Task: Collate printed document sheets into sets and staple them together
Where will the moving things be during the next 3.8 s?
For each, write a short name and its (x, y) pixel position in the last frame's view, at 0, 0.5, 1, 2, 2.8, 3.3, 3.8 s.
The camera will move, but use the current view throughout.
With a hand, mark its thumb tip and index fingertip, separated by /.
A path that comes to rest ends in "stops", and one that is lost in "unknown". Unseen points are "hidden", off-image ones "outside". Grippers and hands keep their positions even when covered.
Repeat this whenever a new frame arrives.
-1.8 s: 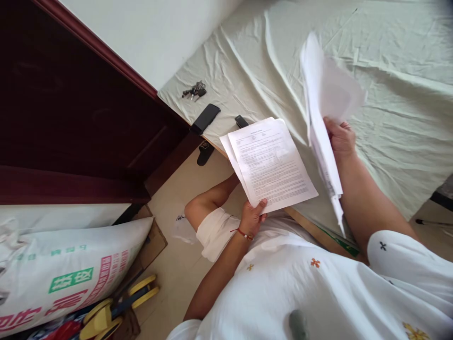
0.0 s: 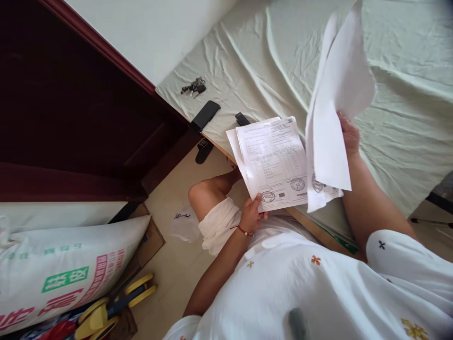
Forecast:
stack of printed document sheets: (273, 163) (277, 163) (273, 164) (250, 161) (269, 179) (275, 160) (248, 161)
blank white cover sheet: hidden hidden (328, 120) (291, 146) (310, 119) (323, 107) (283, 157)
left hand: (265, 191)/(266, 195) (266, 190)/(265, 194) (264, 192)/(265, 195) (252, 185)/(263, 194) (262, 191)/(262, 199) (260, 190)/(266, 195) (255, 187)/(265, 194)

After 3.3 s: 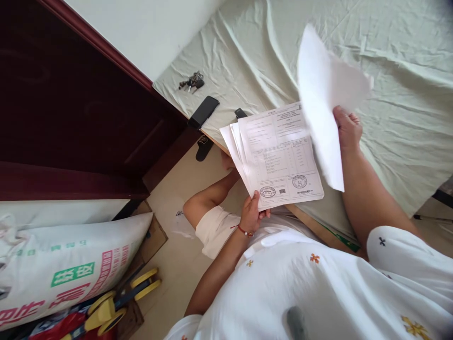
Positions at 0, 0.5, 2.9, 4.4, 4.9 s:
stack of printed document sheets: (276, 158) (249, 159) (272, 166) (277, 169) (262, 168)
blank white cover sheet: (326, 102) (284, 155) (312, 163) (324, 142) (284, 161)
left hand: (260, 189)/(266, 194) (255, 185)/(265, 192) (270, 195)/(271, 202) (262, 196)/(266, 196) unknown
right hand: (335, 106)/(331, 114) (301, 131)/(316, 136) (312, 130)/(315, 125) (316, 120)/(319, 124) (305, 130)/(311, 134)

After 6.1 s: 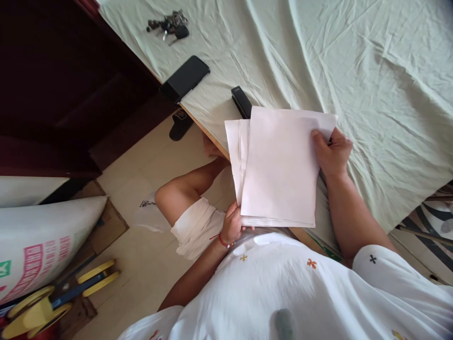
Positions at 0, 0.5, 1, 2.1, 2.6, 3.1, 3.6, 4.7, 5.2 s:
stack of printed document sheets: (239, 165) (255, 169) (273, 174) (278, 178) (275, 173) (271, 175) (279, 185) (357, 42) (323, 113)
blank white cover sheet: (284, 164) (284, 165) (279, 173) (282, 179) (277, 173) (272, 175) (279, 185) (357, 42) (321, 117)
right hand: (313, 131)/(319, 142) (329, 125)/(332, 145) (310, 132)/(318, 145) (312, 139)/(316, 141) (306, 129)/(312, 132) (298, 134)/(298, 129) (329, 160)/(317, 164) (380, 149)/(374, 154) (339, 149)/(341, 126)

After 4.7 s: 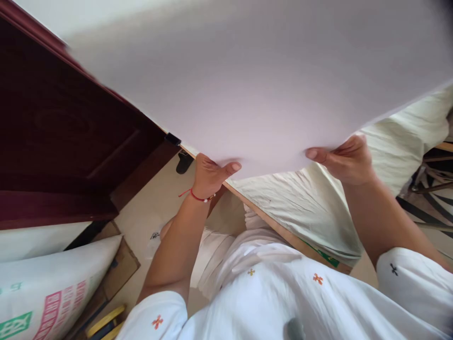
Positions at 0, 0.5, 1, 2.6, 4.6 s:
stack of printed document sheets: (265, 99) (275, 135) (239, 118) (283, 164) (277, 151)
blank white cover sheet: (265, 99) (275, 138) (239, 118) (283, 166) (275, 159)
left hand: (240, 162)/(232, 146) (257, 163)/(248, 149) (239, 152)/(241, 149) (238, 173)/(237, 165) (234, 138)/(234, 139)
right hand: (303, 154)/(310, 157) (290, 158)/(291, 141) (312, 168)/(293, 158) (309, 158)/(309, 153) (296, 133)/(293, 131)

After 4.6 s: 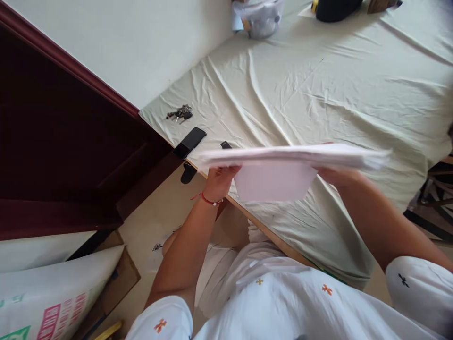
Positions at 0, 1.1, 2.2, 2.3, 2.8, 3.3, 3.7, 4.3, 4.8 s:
stack of printed document sheets: (280, 170) (284, 204) (274, 203) (273, 202) (283, 197) (288, 191) (285, 182) stops
blank white cover sheet: (277, 178) (284, 204) (274, 203) (273, 202) (283, 197) (288, 191) (285, 182) stops
left hand: (239, 158)/(239, 158) (258, 189)/(267, 192) (233, 167)/(236, 179) (233, 168)/(235, 179) (240, 169)/(239, 175) (241, 168)/(238, 172) (239, 167)/(234, 170) (234, 155)/(230, 165) (240, 154)/(234, 168)
right hand: (298, 154)/(295, 150) (283, 150)/(274, 145) (273, 160)/(273, 161) (276, 159)/(275, 157) (284, 163)/(286, 165) (278, 155)/(283, 157) (271, 149)/(277, 148) (273, 149)/(278, 147) (276, 152)/(280, 149)

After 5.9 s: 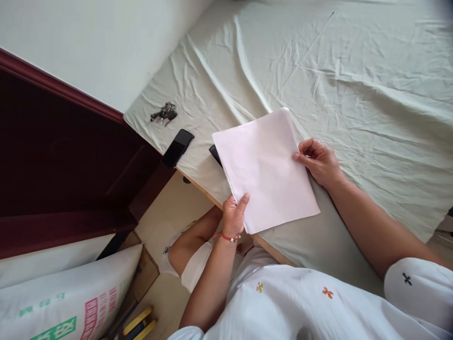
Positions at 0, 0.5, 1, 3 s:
stack of printed document sheets: (266, 171) (252, 197) (263, 175) (258, 174)
blank white cover sheet: (266, 171) (284, 148) (330, 125) (338, 105)
left hand: (249, 193)/(249, 190) (238, 190)/(245, 193) (249, 197)/(245, 187) (233, 197)/(237, 187)
right hand: (291, 156)/(298, 152) (313, 140)/(319, 142) (322, 135)/(325, 138) (325, 136)/(325, 136)

